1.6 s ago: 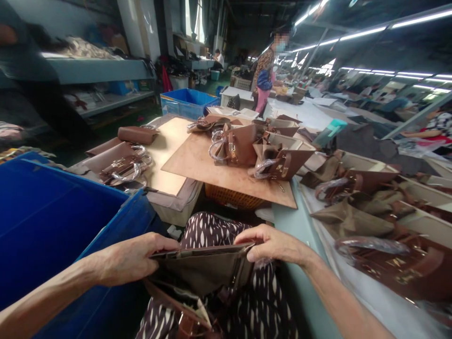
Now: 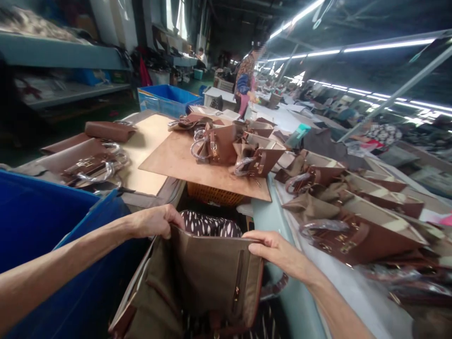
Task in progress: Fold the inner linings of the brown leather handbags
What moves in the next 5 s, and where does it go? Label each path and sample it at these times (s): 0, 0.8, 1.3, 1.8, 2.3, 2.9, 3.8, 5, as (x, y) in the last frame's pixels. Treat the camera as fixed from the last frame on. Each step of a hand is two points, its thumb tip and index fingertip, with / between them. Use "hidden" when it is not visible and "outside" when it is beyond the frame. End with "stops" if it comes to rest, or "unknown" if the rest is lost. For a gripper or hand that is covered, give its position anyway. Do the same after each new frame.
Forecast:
brown leather handbag with olive lining: (198, 287) (200, 282) (206, 276) (211, 272) (210, 278) (210, 278) (216, 276) (216, 282)
left hand: (166, 239)/(186, 242) (169, 241)/(191, 242) (187, 236)/(212, 223) (194, 230)/(204, 227) (192, 231)/(199, 231) (197, 235)/(197, 246) (222, 239)/(221, 249) (220, 236)/(218, 241)
right hand: (249, 248)/(238, 246) (250, 246)/(247, 257) (253, 249)/(246, 261) (255, 251)/(252, 268) (252, 254)/(249, 268) (251, 245)/(255, 263) unknown

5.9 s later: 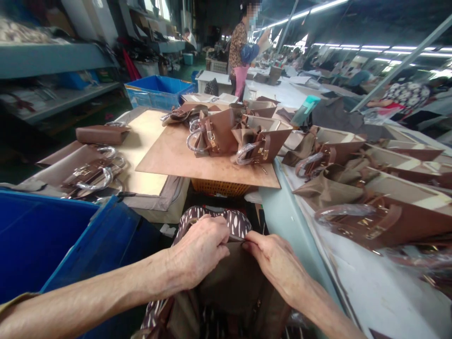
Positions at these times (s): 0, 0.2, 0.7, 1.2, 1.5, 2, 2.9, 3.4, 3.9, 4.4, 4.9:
brown leather handbag with olive lining: (226, 290) (220, 289) (217, 288) (220, 289) (214, 293) (220, 283) (218, 286) (217, 287) (214, 288) (215, 287) (215, 284)
left hand: (223, 245)/(220, 250) (214, 239)/(211, 243) (214, 234)/(213, 238) (215, 234)/(213, 239) (213, 234)/(214, 239) (196, 242)/(216, 222) (213, 235)/(218, 234) (214, 232)/(218, 235) (214, 231)/(222, 235) (213, 233)/(215, 239) (212, 233)/(216, 239)
right hand: (248, 242)/(243, 251) (250, 242)/(252, 255) (251, 244)/(250, 253) (248, 245)/(250, 255) (236, 238)/(234, 245) (236, 239)/(243, 254) (239, 238)/(243, 248) (230, 241)/(226, 230) (229, 235)/(220, 238) (230, 232)/(229, 231) (229, 231)/(228, 241)

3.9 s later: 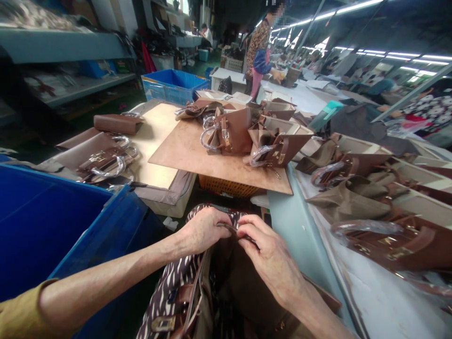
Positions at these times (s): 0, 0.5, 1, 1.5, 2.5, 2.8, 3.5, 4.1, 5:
brown leather handbag with olive lining: (230, 292) (229, 290) (229, 288) (228, 287) (237, 283) (209, 242) (208, 271) (209, 260) (209, 259)
left hand: (230, 233)/(236, 237) (229, 235)/(230, 241) (228, 234)/(231, 241) (223, 234)/(230, 236) (199, 275)/(210, 234) (180, 206)/(192, 205) (186, 234)/(195, 236) (184, 223)/(201, 212) (188, 218)/(196, 216)
right hand: (245, 239)/(236, 240) (246, 235)/(244, 234) (244, 234)/(243, 244) (235, 231)/(232, 239) (228, 224)/(224, 230) (227, 203)/(228, 208) (226, 233)/(226, 233) (226, 220)/(232, 232) (225, 220)/(231, 232)

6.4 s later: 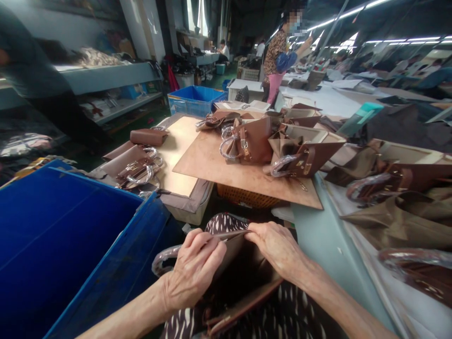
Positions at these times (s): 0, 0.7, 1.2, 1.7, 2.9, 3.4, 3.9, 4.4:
left hand: (216, 259)/(228, 250) (218, 238)/(225, 237) (219, 237)/(225, 237) (220, 241)/(227, 239) (217, 234)/(221, 236) (222, 242)/(224, 241) (223, 255)/(229, 244) (220, 236)/(223, 243)

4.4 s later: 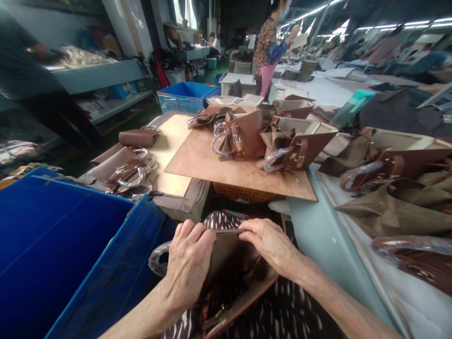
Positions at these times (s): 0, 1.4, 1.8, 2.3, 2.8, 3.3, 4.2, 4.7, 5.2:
brown leather handbag with olive lining: (232, 282) (225, 281) (222, 281) (217, 284) (217, 287) (216, 290) (213, 298) (215, 305) (235, 310)
left hand: (211, 238)/(214, 244) (207, 234)/(207, 241) (205, 238)/(208, 236) (201, 239)/(207, 239) (202, 240)/(206, 243) (198, 251)/(200, 246) (198, 246)/(201, 257) (202, 253)/(207, 262) (178, 246)/(178, 228)
right hand: (241, 234)/(242, 243) (230, 230)/(231, 239) (217, 234)/(213, 238) (216, 235)/(216, 241) (213, 239)/(214, 244) (210, 241)/(210, 251) (205, 245)/(206, 256) (209, 254)/(207, 263) (232, 258)/(222, 249)

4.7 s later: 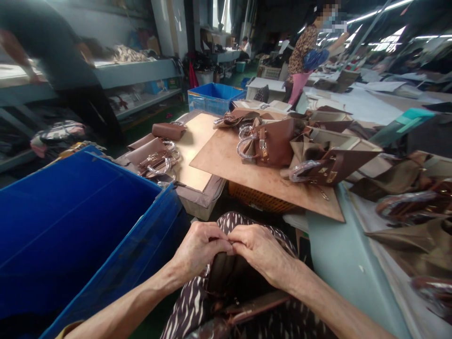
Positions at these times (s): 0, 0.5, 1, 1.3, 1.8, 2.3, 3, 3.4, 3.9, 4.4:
brown leather handbag with olive lining: (240, 294) (263, 302) (275, 256) (274, 250) (243, 263) (239, 295) (246, 310) (225, 314) (228, 293) (231, 294)
left hand: (229, 244)/(234, 254) (225, 229)/(225, 215) (233, 251)/(236, 218) unknown
right hand: (235, 247)/(232, 254) (263, 254)/(251, 244) unknown

